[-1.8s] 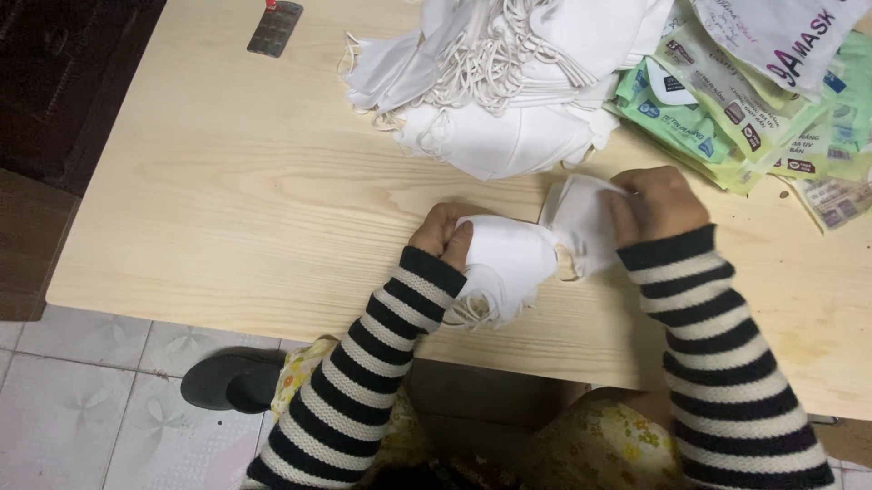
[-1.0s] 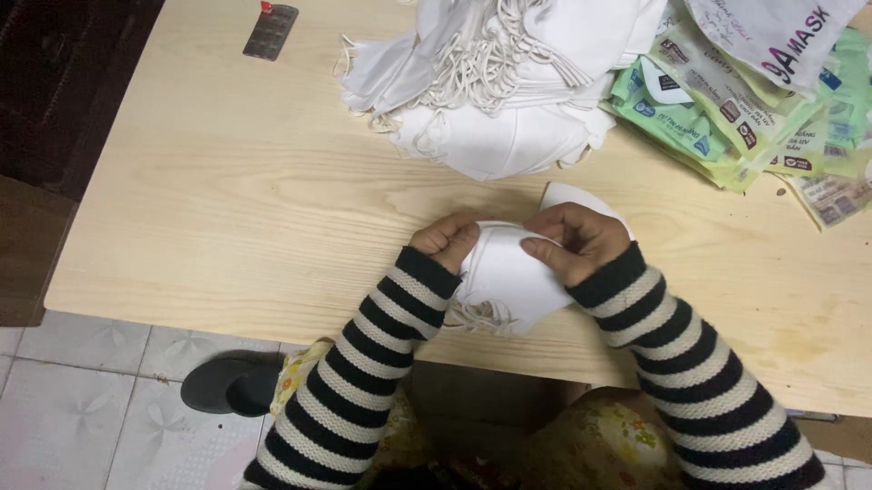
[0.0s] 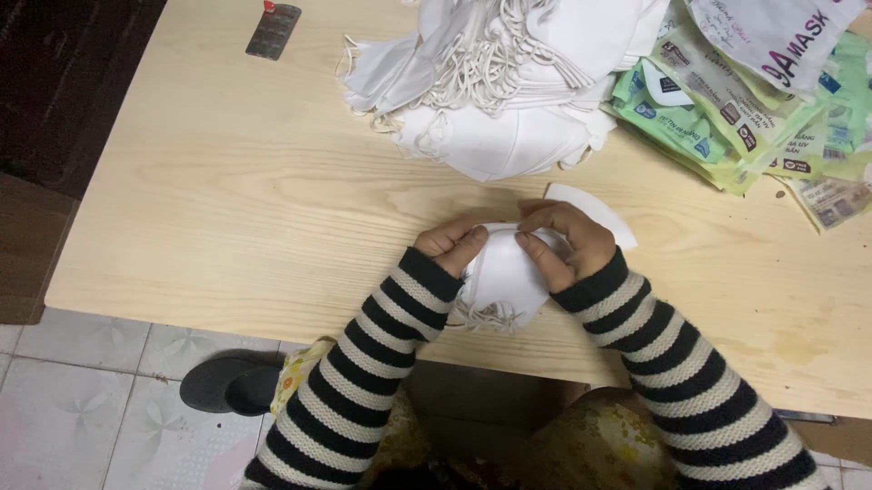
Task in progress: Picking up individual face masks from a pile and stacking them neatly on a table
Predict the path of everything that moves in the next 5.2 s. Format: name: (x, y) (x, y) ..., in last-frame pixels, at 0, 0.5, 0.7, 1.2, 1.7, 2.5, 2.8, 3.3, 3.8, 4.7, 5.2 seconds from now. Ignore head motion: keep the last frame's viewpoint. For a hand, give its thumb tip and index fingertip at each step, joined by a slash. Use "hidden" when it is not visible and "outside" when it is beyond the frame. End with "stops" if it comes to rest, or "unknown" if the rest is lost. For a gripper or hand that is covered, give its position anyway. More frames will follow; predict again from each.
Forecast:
stack of white face masks: (499, 275) (501, 275) (497, 265) (491, 258) (495, 260) (484, 244) (438, 199) (452, 213) (466, 227) (473, 241) (498, 250)
white face mask: (510, 272) (514, 274) (503, 258) (496, 252) (500, 254) hidden hidden hidden hidden hidden hidden
white face mask: (589, 215) (589, 215) (583, 218) (573, 224) (575, 215) (488, 234) (441, 192) (457, 206) (470, 225) hidden hidden
small stack of white face masks: hidden hidden hidden hidden hidden hidden (511, 268) (509, 268) (569, 231) (578, 211) (578, 211)
white face mask: hidden hidden hidden hidden hidden hidden hidden hidden (566, 219) (532, 254) (512, 256)
left hand: (493, 230)/(500, 221) (510, 258)/(501, 218) (479, 246)/(463, 184) (471, 232)/(487, 226) (484, 235)/(490, 228) (446, 216)/(449, 221) (393, 172)/(411, 177) (416, 183)/(427, 190) (438, 199)/(447, 206) (463, 220)/(475, 226) (481, 225)/(492, 225)
right hand: (518, 234)/(521, 228) (519, 230)/(522, 223) (547, 207)/(550, 199) (575, 227)/(601, 195) (613, 193)/(616, 193) (553, 207)/(551, 202) (497, 240)/(515, 204) (505, 250)/(509, 219) (592, 222)/(596, 199) (557, 220)/(559, 207) (547, 213)/(546, 207)

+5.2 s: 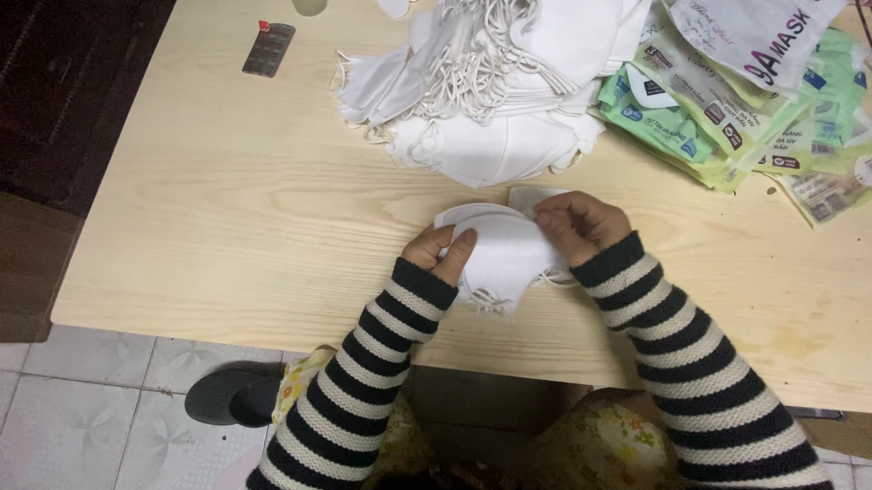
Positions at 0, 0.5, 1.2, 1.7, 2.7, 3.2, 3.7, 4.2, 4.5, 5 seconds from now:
stack of white face masks: (490, 253) (488, 252) (463, 237) (494, 261) (477, 243) (460, 235) (490, 256) (491, 250) (491, 249) (472, 240)
white face mask: (504, 259) (499, 255) (469, 236) hidden hidden hidden hidden hidden hidden hidden
white face mask: (538, 203) (538, 203) (557, 237) (512, 266) (485, 243) (465, 235) hidden hidden hidden hidden
white face mask: hidden hidden hidden (565, 205) (557, 225) (558, 227) (508, 260) (499, 251) (499, 251) (478, 240)
left hand: (473, 228)/(484, 229) (465, 225)/(476, 226) (450, 216)/(457, 216) (484, 233)/(490, 235) (455, 216)/(460, 216) (446, 211)/(451, 209) (483, 230)/(484, 226) (470, 227)/(471, 222) (470, 227)/(469, 220) (450, 220)/(457, 218)
right hand: (539, 216)/(537, 210) (561, 230)/(580, 184) (580, 194)/(586, 189) (523, 226)/(526, 217) (573, 211)/(581, 196) (579, 196)/(586, 191) (520, 229)/(526, 224) (547, 235)/(561, 187) (553, 234)/(568, 188) (578, 204)/(584, 190)

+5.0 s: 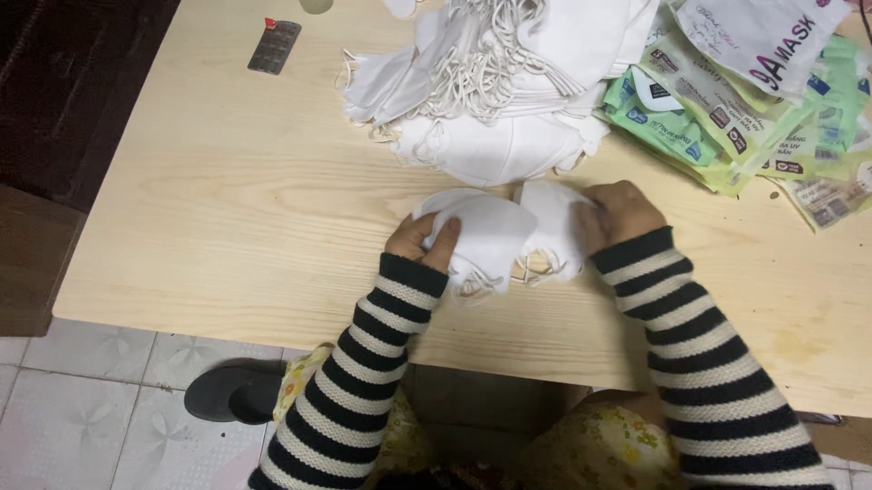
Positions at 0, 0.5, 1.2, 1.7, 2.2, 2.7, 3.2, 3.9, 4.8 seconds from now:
stack of white face masks: (477, 240) (461, 236) (495, 253) (490, 249) (489, 249) (483, 245) (478, 253) (494, 254) (490, 254)
white face mask: (482, 240) (464, 234) hidden hidden hidden hidden hidden hidden hidden
white face mask: (556, 225) (539, 245) (506, 254) (499, 249) (497, 251) (489, 247) hidden hidden hidden
white face mask: hidden hidden (543, 209) (543, 209) (554, 224) (590, 204) (541, 236) (508, 254) (500, 256)
white face mask: hidden hidden hidden hidden hidden hidden hidden (538, 205) (551, 226)
left hand: (455, 219)/(461, 218) (451, 213)/(456, 214) (475, 224)/(478, 224) (467, 222)/(466, 217) (468, 220)/(467, 219) (459, 219)/(457, 214) (470, 220)/(469, 218) (473, 227)/(466, 220) (462, 217)/(458, 207)
right hand: (582, 206)/(588, 192) (563, 215)/(564, 205) (540, 210)/(539, 208) (554, 236)/(570, 195) (558, 235)/(571, 204) (603, 193)/(629, 157) (552, 214)/(566, 169) (544, 215)/(545, 189) (564, 230)/(577, 212)

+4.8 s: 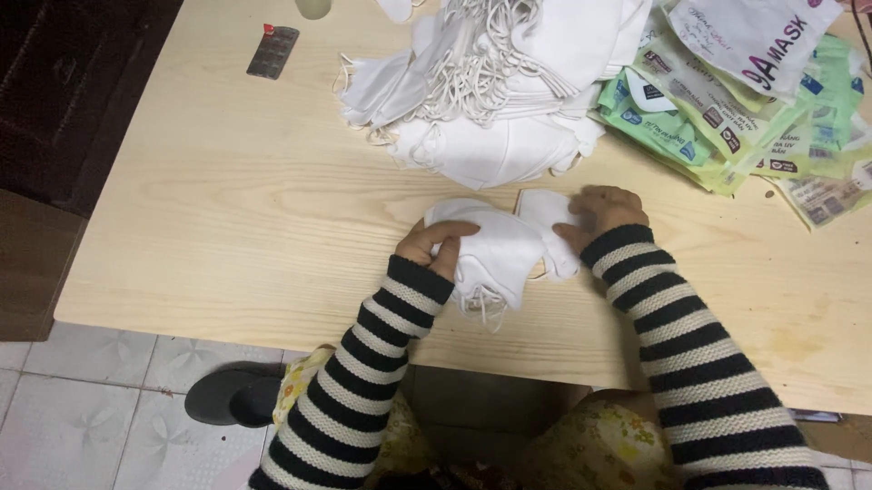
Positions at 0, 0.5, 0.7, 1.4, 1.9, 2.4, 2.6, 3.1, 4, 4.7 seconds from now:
stack of white face masks: (488, 255) (487, 252) (486, 252) (490, 254) (495, 264) (497, 265) (496, 265) (487, 256) (503, 263) (501, 256)
white face mask: (549, 226) (550, 226) (550, 226) (513, 251) (500, 271) (500, 272) (499, 272) (492, 263) hidden hidden
white face mask: hidden hidden hidden (557, 214) (557, 214) (557, 214) (565, 224) (618, 205) (501, 270) (449, 270)
left hand: (459, 218)/(455, 207) (460, 228)/(463, 209) (463, 232)/(464, 211) (447, 205)/(464, 214) (466, 226)/(471, 229) (464, 226)/(470, 231) (466, 226)/(471, 231) (456, 223)/(463, 228) (478, 232)/(474, 222) (473, 228)/(471, 217)
right hand: (562, 230)/(575, 212) (569, 225)/(573, 218) (572, 222)/(573, 212) (534, 235)/(542, 204) (555, 217)/(563, 200) (557, 227)/(573, 196) (561, 227)/(574, 201) (597, 193)/(611, 189) (566, 155)/(572, 158) (585, 56)/(587, 83)

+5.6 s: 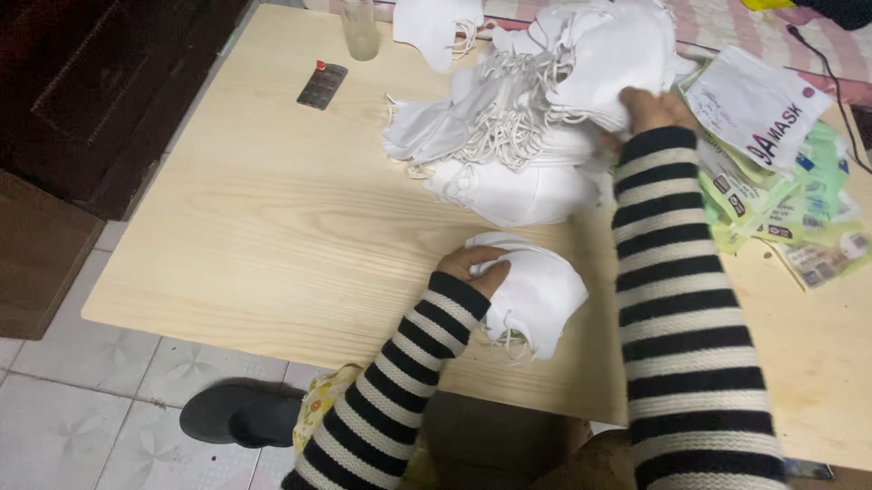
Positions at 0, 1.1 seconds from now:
stack of white face masks: (530, 290) (506, 288)
white face mask: (540, 295) (515, 295)
bunch of white face masks: (608, 65) (614, 258)
left hand: (506, 263)/(505, 256) (477, 268)/(493, 261)
right hand: (626, 94)/(633, 96) (664, 241)/(655, 229)

